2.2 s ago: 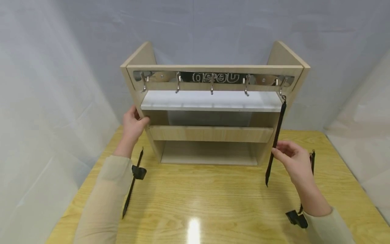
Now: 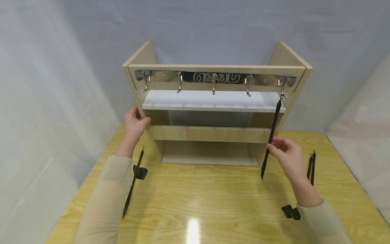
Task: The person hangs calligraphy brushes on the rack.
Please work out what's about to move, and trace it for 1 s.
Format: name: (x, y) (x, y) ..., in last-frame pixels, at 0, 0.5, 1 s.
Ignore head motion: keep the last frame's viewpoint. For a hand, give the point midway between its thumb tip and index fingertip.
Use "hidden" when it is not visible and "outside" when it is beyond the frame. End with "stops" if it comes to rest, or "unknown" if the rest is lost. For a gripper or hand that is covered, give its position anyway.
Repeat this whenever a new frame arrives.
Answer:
black calligraphy brush: (271, 138) (270, 132) (269, 129)

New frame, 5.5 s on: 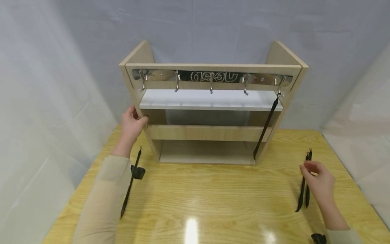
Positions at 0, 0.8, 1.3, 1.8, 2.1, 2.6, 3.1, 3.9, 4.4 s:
right hand: (293, 163) (300, 168) (299, 172) (296, 175) (296, 176) (295, 177) (295, 178) (292, 177) (292, 177)

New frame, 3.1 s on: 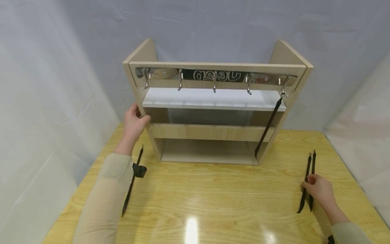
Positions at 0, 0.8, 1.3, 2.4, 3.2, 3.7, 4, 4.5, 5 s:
black calligraphy brush: (305, 183) (303, 182) (302, 182) (301, 181) (300, 180) (301, 177) (301, 174) (302, 170) (300, 166)
right hand: (297, 179) (295, 177) (294, 178) (292, 178) (292, 178) (293, 175) (292, 173) (292, 171) (291, 169)

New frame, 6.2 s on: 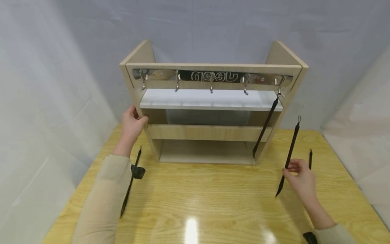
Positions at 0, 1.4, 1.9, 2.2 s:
black calligraphy brush: (289, 157) (264, 149) (257, 147) (255, 145)
right hand: (278, 165) (255, 159) (249, 157) (247, 155)

